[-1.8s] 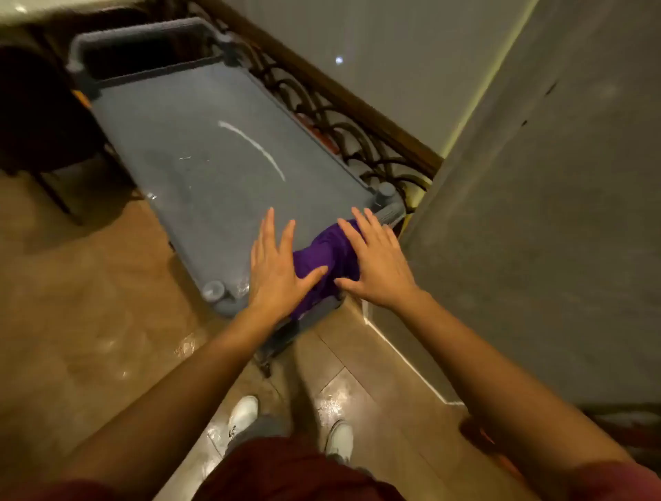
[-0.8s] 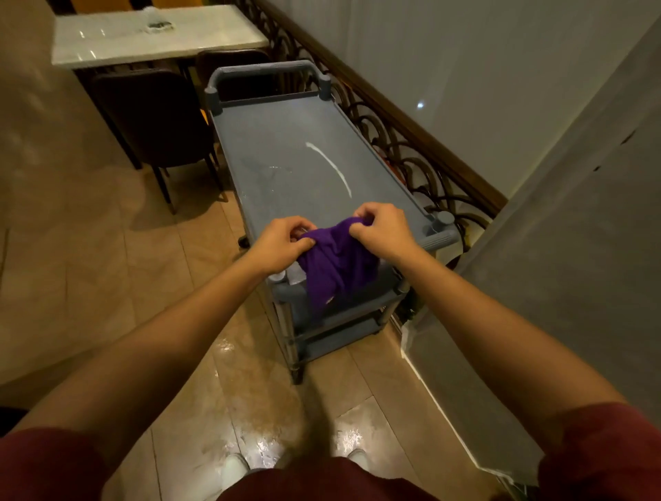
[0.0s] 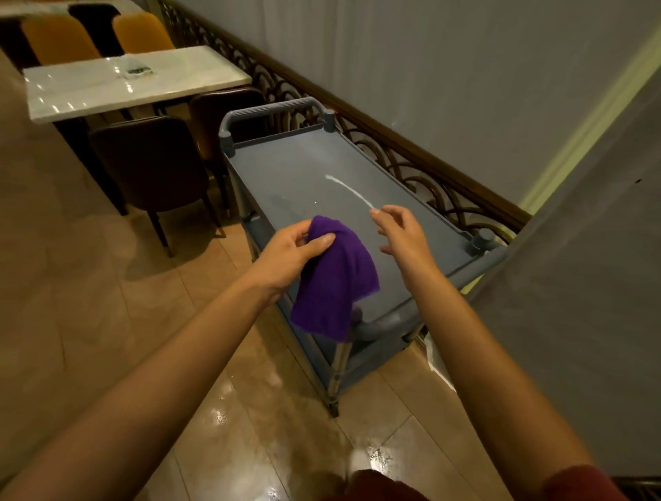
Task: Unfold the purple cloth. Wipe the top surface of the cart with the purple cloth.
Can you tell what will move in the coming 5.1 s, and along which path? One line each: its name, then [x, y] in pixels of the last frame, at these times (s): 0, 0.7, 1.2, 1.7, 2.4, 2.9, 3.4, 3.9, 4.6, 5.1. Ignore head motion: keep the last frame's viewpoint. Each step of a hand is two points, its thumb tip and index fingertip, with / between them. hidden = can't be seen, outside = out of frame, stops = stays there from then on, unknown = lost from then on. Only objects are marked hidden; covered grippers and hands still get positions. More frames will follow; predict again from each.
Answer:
purple cloth: [335, 277] [324, 212] [308, 193] [306, 194] [326, 199] [385, 209] [387, 230] [348, 181] [306, 153] [283, 148]
left hand: [334, 237]/[340, 226] [314, 183]/[304, 189] [311, 173]/[313, 169] [319, 172]/[319, 175] [307, 174]/[312, 171] [308, 177]/[319, 164] [291, 175]/[302, 158] [286, 174]/[300, 160] [257, 168]/[275, 150] [249, 172]/[262, 151]
right hand: [372, 212]/[377, 211] [332, 193]/[330, 189] [342, 174]/[317, 179] [321, 175]/[321, 189] [336, 190]/[345, 197] [372, 202]/[396, 208] [378, 223]/[406, 233] [335, 183]/[353, 180] [300, 161]/[311, 154] [280, 158]/[286, 152]

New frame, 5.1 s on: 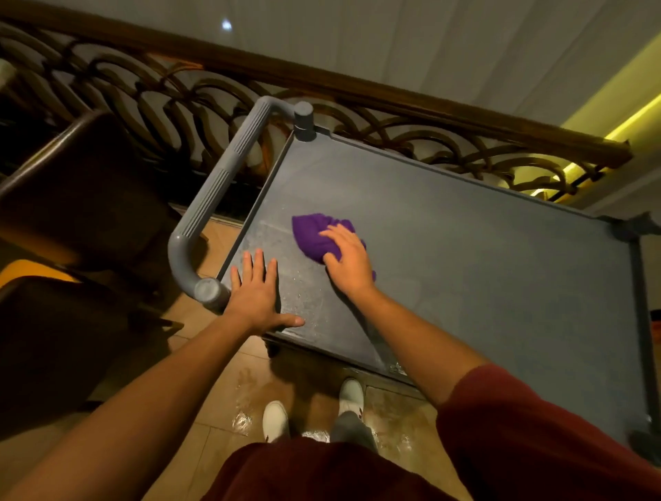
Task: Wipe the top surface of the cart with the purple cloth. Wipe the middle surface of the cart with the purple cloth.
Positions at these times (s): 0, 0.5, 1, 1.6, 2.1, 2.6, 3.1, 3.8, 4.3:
purple cloth: [323, 239] [345, 279] [475, 341] [393, 280] [523, 320] [565, 338] [542, 346] [515, 439] outside
left hand: [305, 317]/[272, 255] [307, 310]/[275, 256] [307, 333]/[275, 263] [366, 355]/[329, 282] [374, 360]/[334, 287] [429, 374]/[406, 300] [435, 375]/[409, 300] [396, 399]/[399, 347] [402, 477]/[404, 427]
right hand: [329, 258]/[323, 238] [344, 301]/[352, 268] [470, 361]/[491, 333] [368, 286]/[370, 256] [529, 352]/[525, 315] [550, 357]/[561, 328] [536, 377]/[534, 347] [512, 431]/[542, 412] outside/[535, 492]

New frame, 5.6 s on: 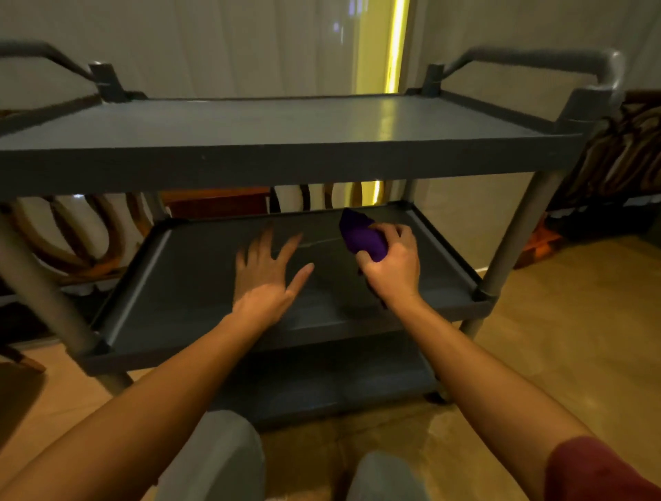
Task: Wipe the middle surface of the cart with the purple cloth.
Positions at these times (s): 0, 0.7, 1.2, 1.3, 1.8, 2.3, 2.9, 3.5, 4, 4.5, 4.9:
purple cloth: [365, 240] [359, 244] [367, 235] [365, 231] [368, 240] [349, 232] [295, 237] [217, 255] [193, 307] [246, 295] [371, 278]
left hand: [307, 266]/[298, 235] [286, 269]/[269, 237] [275, 275]/[251, 233] [274, 275]/[247, 238] [263, 282]/[233, 250] [262, 282]/[231, 264] [208, 316]/[172, 292] [181, 327]/[147, 308] [180, 323]/[139, 299] [220, 327]/[180, 301] [216, 330]/[181, 306]
right hand: [358, 255]/[371, 229] [354, 252]/[360, 230] [362, 233]/[365, 230] [363, 231]/[369, 224] [361, 248]/[375, 233] [345, 230]/[348, 229] [294, 243]/[298, 229] [224, 263]/[224, 249] [223, 314]/[201, 305] [246, 310]/[236, 285] [377, 288]/[377, 269]

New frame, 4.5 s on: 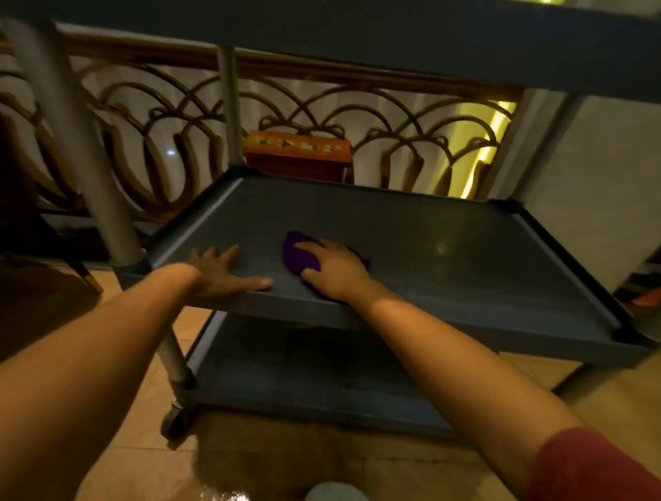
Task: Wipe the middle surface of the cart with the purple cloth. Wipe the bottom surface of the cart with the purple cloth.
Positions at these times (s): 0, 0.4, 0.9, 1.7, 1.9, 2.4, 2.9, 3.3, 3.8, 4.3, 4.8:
purple cloth: [307, 255] [464, 276] [430, 266] [552, 287] [525, 268] [461, 282] [397, 407] [387, 370] [404, 331] [397, 345] [349, 320]
left hand: [271, 282]/[234, 244] [265, 286]/[234, 251] [345, 293]/[303, 257] [344, 280]/[314, 259] [348, 283]/[328, 244] [344, 353]/[341, 300] [327, 406]/[326, 360] [320, 370]/[313, 333] [310, 355]/[302, 321] [295, 352]/[275, 321] [287, 366]/[265, 331]
right hand: [303, 273]/[299, 242] [471, 289]/[473, 267] [440, 292]/[432, 260] [566, 300]/[566, 275] [536, 289]/[536, 256] [449, 305]/[480, 273] [390, 428]/[410, 398] [382, 387]/[392, 359] [402, 338]/[413, 320] [399, 349]/[408, 333] [347, 328]/[351, 314]

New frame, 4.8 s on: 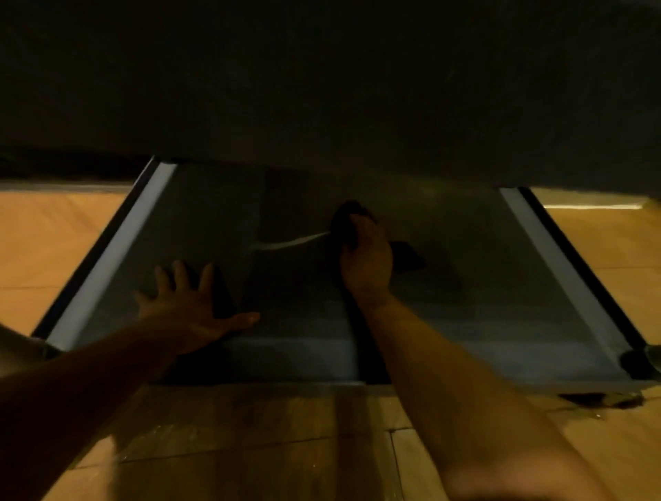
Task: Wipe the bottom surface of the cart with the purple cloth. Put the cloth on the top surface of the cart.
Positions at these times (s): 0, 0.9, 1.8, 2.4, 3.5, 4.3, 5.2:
purple cloth: [353, 231] [274, 233] [133, 310] [196, 325] [507, 326] hidden hidden
left hand: [253, 318]/[211, 262] [202, 352]/[158, 289] [155, 407]/[110, 334] [159, 400]/[90, 321] [336, 398]/[286, 325] unknown
right hand: [352, 246]/[355, 223] [290, 233]/[293, 204] [145, 345]/[127, 304] [214, 358]/[195, 320] [520, 345]/[525, 307] unknown

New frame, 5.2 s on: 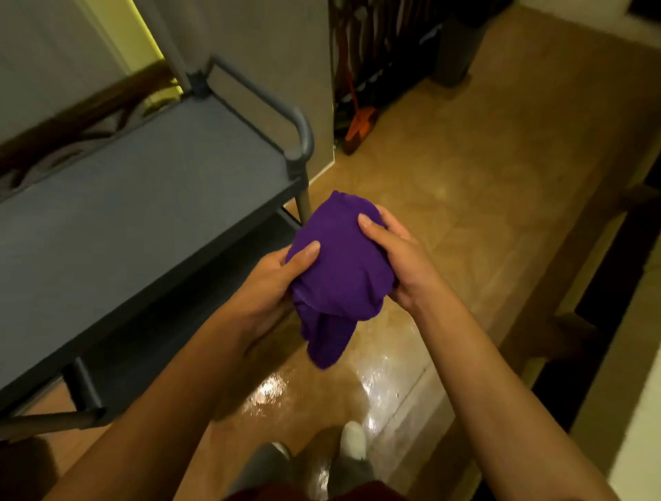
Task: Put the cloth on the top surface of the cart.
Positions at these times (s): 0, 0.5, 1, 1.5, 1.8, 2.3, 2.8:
purple cloth: [340, 269] [331, 98] [278, 44] [254, 83] [266, 88] [249, 75] [262, 83]
left hand: [324, 252]/[330, 252] [326, 81]/[323, 82] [270, 49]/[251, 49] [250, 80]/[236, 93] [264, 74]/[246, 94] [268, 74]/[255, 76] [271, 74]/[244, 92]
right hand: [353, 221]/[349, 212] [332, 69]/[330, 73] [259, 17]/[264, 21] [223, 72]/[226, 72] [237, 75]/[230, 84] [241, 65]/[242, 73] [273, 81]/[241, 85]

